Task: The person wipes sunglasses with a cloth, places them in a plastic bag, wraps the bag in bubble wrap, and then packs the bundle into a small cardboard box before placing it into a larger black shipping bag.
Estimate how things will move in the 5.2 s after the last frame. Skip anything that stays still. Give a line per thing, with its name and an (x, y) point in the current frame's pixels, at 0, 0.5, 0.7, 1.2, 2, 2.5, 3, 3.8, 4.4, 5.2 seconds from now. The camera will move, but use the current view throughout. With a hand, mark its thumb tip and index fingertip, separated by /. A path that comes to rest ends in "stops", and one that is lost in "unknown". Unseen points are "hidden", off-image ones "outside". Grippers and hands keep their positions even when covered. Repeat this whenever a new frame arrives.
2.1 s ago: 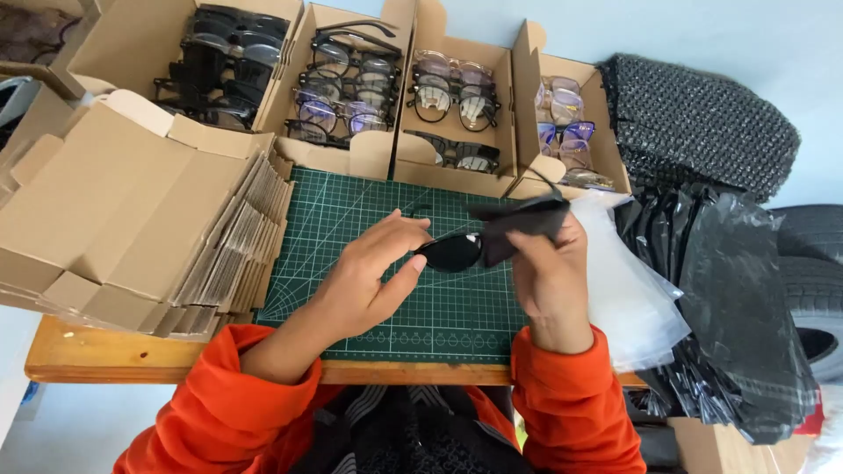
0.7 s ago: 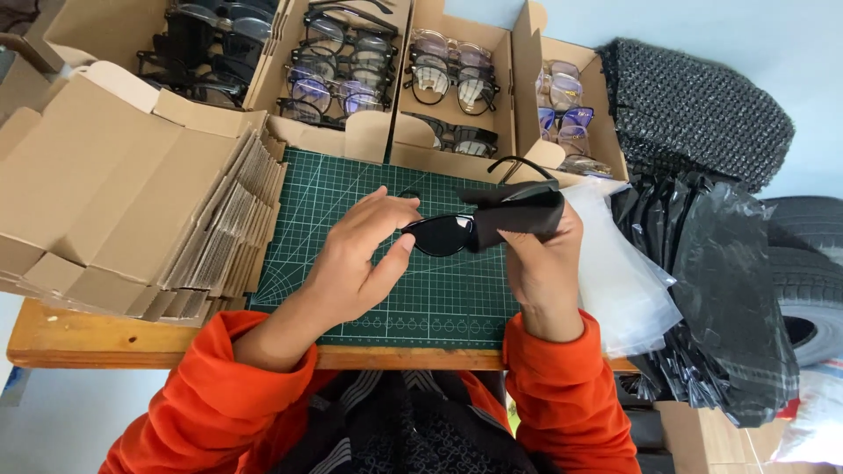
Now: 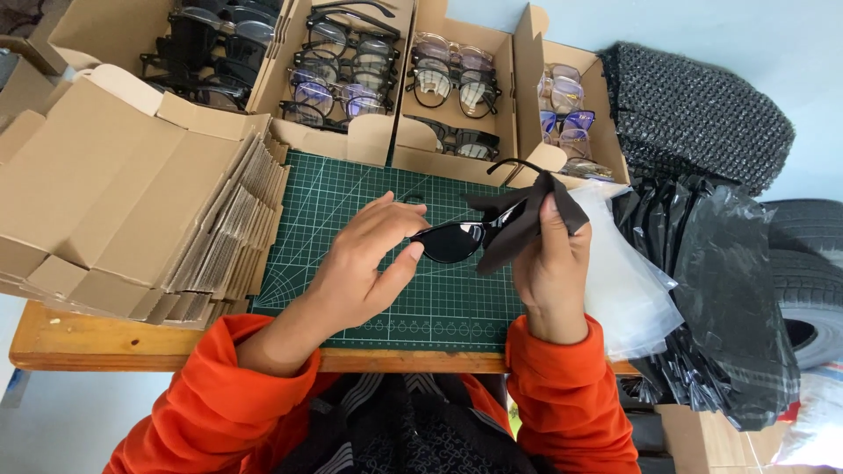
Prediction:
black sunglasses: (483, 230) (477, 235) (488, 234) (488, 239) (481, 213) (504, 211) (506, 209) (501, 209) (505, 209) (509, 212)
black cleaning cloth: (529, 219) (517, 227) (532, 217) (529, 219) (520, 225) (472, 241) (472, 244) (467, 251) stops
left hand: (420, 245)/(433, 245) (416, 243)/(431, 245) (427, 250)/(436, 251) (430, 254)/(440, 252) (401, 229)/(429, 229) (438, 255)/(452, 250) (441, 257)/(457, 250) (435, 257)/(457, 248) (440, 259)/(460, 253) (443, 262)/(463, 250)
right hand: (552, 194)/(533, 199) (489, 220)/(504, 204) (557, 190)/(536, 196) (552, 194)/(535, 195) (516, 220)/(520, 222) (448, 241)/(454, 236) (453, 241)/(454, 229) (438, 251)/(446, 244) (450, 242)/(457, 234) (441, 256)/(454, 240)

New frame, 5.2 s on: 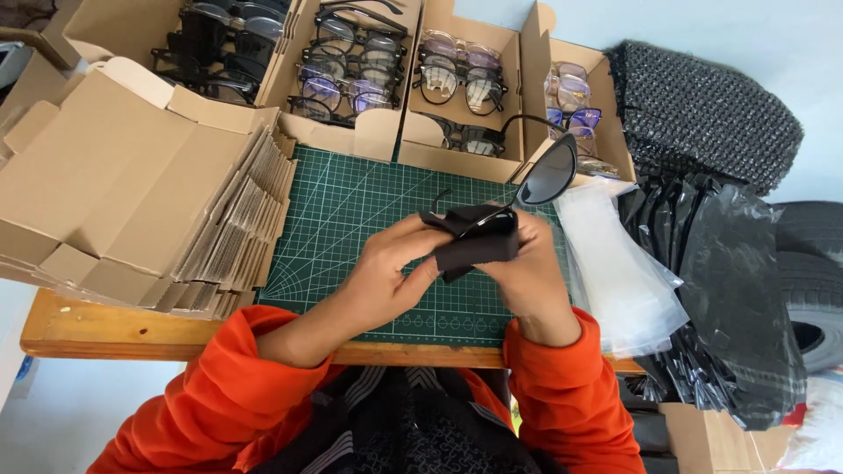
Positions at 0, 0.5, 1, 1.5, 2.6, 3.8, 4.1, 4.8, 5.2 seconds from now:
black sunglasses: (514, 203) (523, 202) (526, 202) (526, 217) (527, 218) (425, 200) (450, 226) (446, 237) (437, 227)
black cleaning cloth: (474, 244) (487, 226) (496, 221) (484, 238) (491, 241) (536, 197) (533, 214) (546, 213) (540, 199)
left hand: (448, 253)/(467, 240) (454, 257)/(467, 245) (452, 257)/(465, 243) (453, 258)/(470, 244) (451, 259)/(467, 243) (358, 188)/(380, 178) (391, 210)/(411, 209) (379, 212)/(402, 212) (370, 200)/(391, 196)
right hand: (446, 247)/(458, 230) (472, 239)/(485, 204) (486, 225)/(487, 201) (447, 250)/(462, 228) (466, 230)/(467, 239) (533, 191)/(530, 189) (509, 195)/(505, 191) (529, 198)/(516, 201) (557, 204)/(526, 202)

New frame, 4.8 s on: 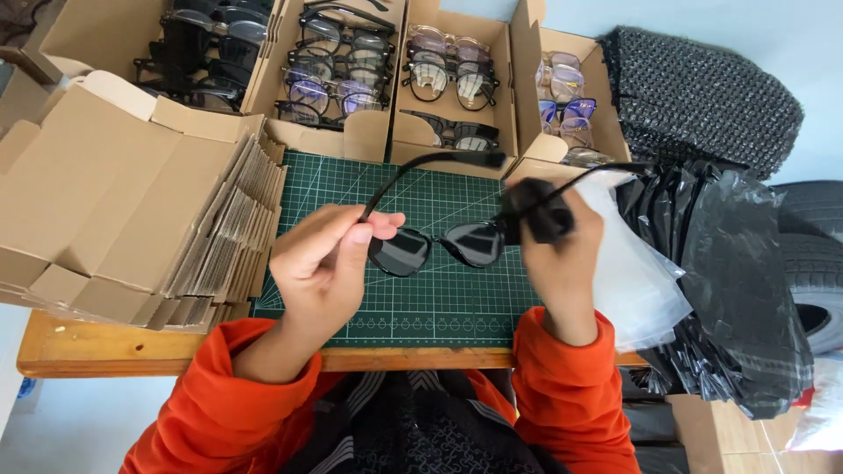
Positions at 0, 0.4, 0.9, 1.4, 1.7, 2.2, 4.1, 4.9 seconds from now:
black sunglasses: (436, 242) (425, 232) (419, 230) (437, 247) (438, 244) (433, 262) (425, 225) (468, 273)
black cleaning cloth: (537, 211) (531, 198) (505, 201) (519, 191) (500, 206) (530, 183) (480, 255) (559, 244)
left hand: (364, 223)/(387, 220) (353, 209)/(376, 204) (345, 202)/(365, 195) (381, 226)/(397, 222) (378, 227)/(396, 223) (390, 233)/(406, 236) (438, 275)/(440, 263) (432, 279)/(426, 206)
right hand: (519, 196)/(506, 200) (547, 202)/(516, 202) (523, 216)/(490, 162) (511, 196)/(518, 153) (487, 208)/(486, 169) (539, 189)/(538, 173) (504, 246)/(506, 223) (542, 266)/(550, 236)

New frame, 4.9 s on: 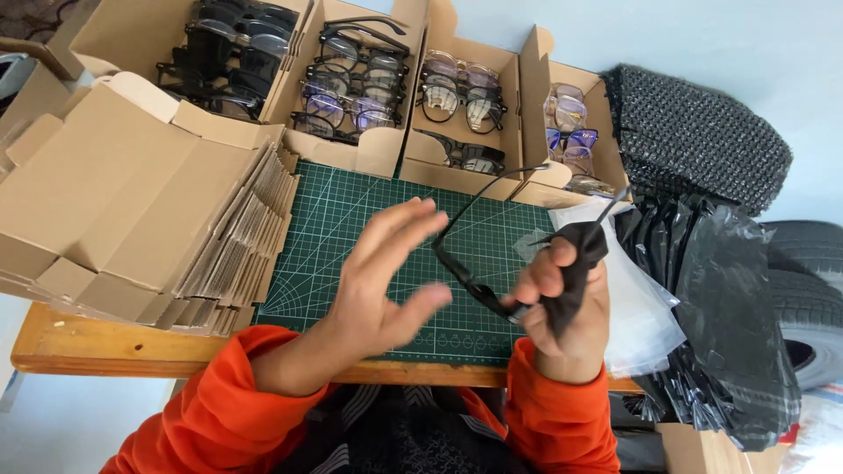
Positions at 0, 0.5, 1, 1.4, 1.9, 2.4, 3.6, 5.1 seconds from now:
black sunglasses: (479, 290) (502, 281) (467, 230) (466, 235) (479, 241) (470, 226) (464, 251) (654, 366)
black cleaning cloth: (574, 266) (610, 231) (511, 267) (466, 283) stops
left hand: (451, 292)/(447, 221) (437, 273)/(446, 240) (397, 230)/(397, 210) (400, 230)/(401, 211) (421, 249)/(429, 229) (405, 235)/(411, 240) (414, 246)/(450, 234) (596, 333)/(621, 324)
right hand: (552, 287)/(562, 259) (585, 250)/(587, 208) (500, 261)/(505, 263) (567, 222)/(546, 198) (545, 233)/(571, 206) (559, 224)/(595, 195) (469, 243)/(468, 237) (636, 375)/(670, 364)

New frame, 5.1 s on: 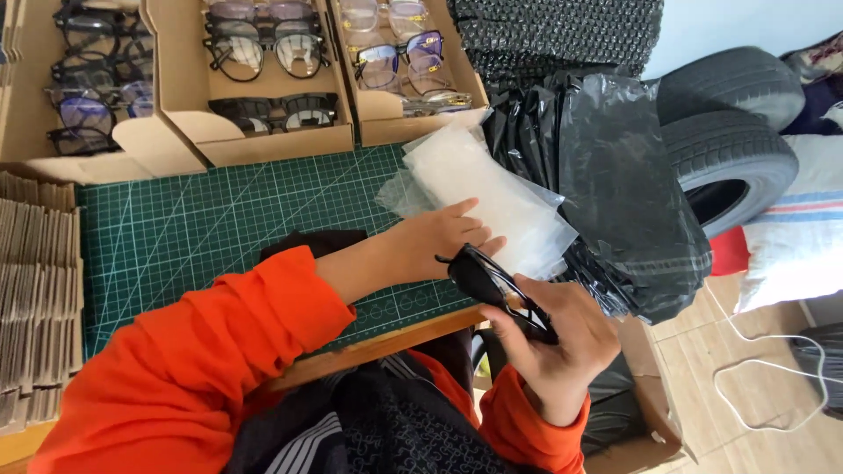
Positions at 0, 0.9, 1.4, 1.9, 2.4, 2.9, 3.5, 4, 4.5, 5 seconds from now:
black sunglasses: (501, 292) (392, 318) (293, 124) (294, 178) (291, 183) (286, 220) (288, 193) (252, 259) (260, 252) (223, 284)
clear plastic bag: (477, 198) (429, 196) (253, 262) (240, 288) (232, 291) (224, 301) (237, 289) (248, 290) (261, 269) (242, 268)
left hand: (479, 259)/(500, 242) (399, 174)/(418, 167) (229, 204)/(251, 192) (238, 217)/(237, 190) (234, 218)/(233, 188) (264, 246)/(277, 220) (236, 223)/(267, 204) (239, 221)/(284, 202) (261, 245)/(285, 226) (249, 219)/(274, 202)
right hand: (482, 309)/(517, 284) (388, 348)/(410, 299) (288, 133)/(296, 106) (293, 177)/(283, 155) (289, 187)/(278, 161) (287, 223)/(264, 201) (316, 116)/(326, 99) (251, 188)/(274, 180) (260, 168)/(285, 173) (223, 212)/(242, 212)

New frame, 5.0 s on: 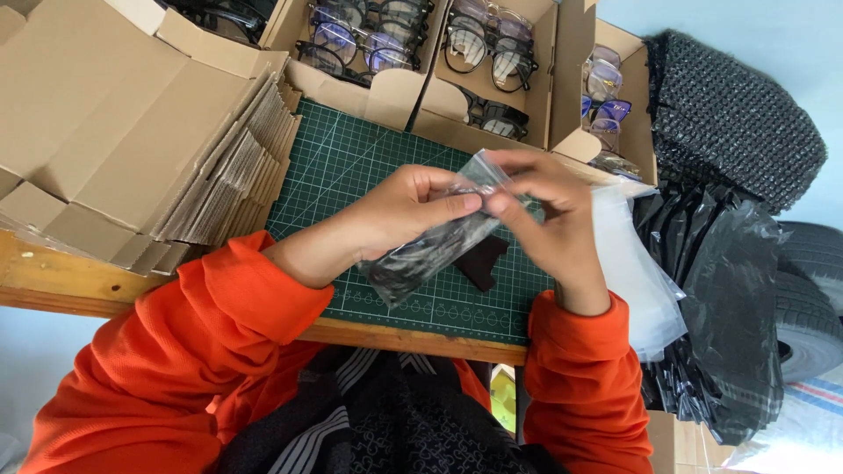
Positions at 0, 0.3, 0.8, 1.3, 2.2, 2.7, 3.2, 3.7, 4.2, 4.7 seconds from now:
black sunglasses: (429, 245) (443, 235) (460, 227) (533, 261) (620, 284) (613, 284) (598, 318) (480, 275) (455, 283) (454, 296)
clear plastic bag: (435, 237) (446, 225) (463, 214) (534, 257) (628, 281) (617, 280) (605, 314) (483, 271) (459, 277) (459, 295)
black bubble wrap sheet: hidden hidden hidden (817, 149) (761, 134) (705, 145) (595, 166) (465, 228) (451, 222) (451, 222)
left hand: (479, 202)/(491, 195) (481, 194)/(492, 183) (480, 209)/(480, 161) (588, 235)/(602, 166) (665, 111)/(668, 132) unknown
right hand: (488, 191)/(488, 196) (490, 188)/(509, 170) (502, 179)/(506, 167) (582, 254)/(613, 224) (673, 305)/(701, 290) (674, 307)/(703, 295) (676, 327)/(785, 286) (527, 270)/(540, 262) (502, 281)/(517, 271) (513, 292)/(510, 279)

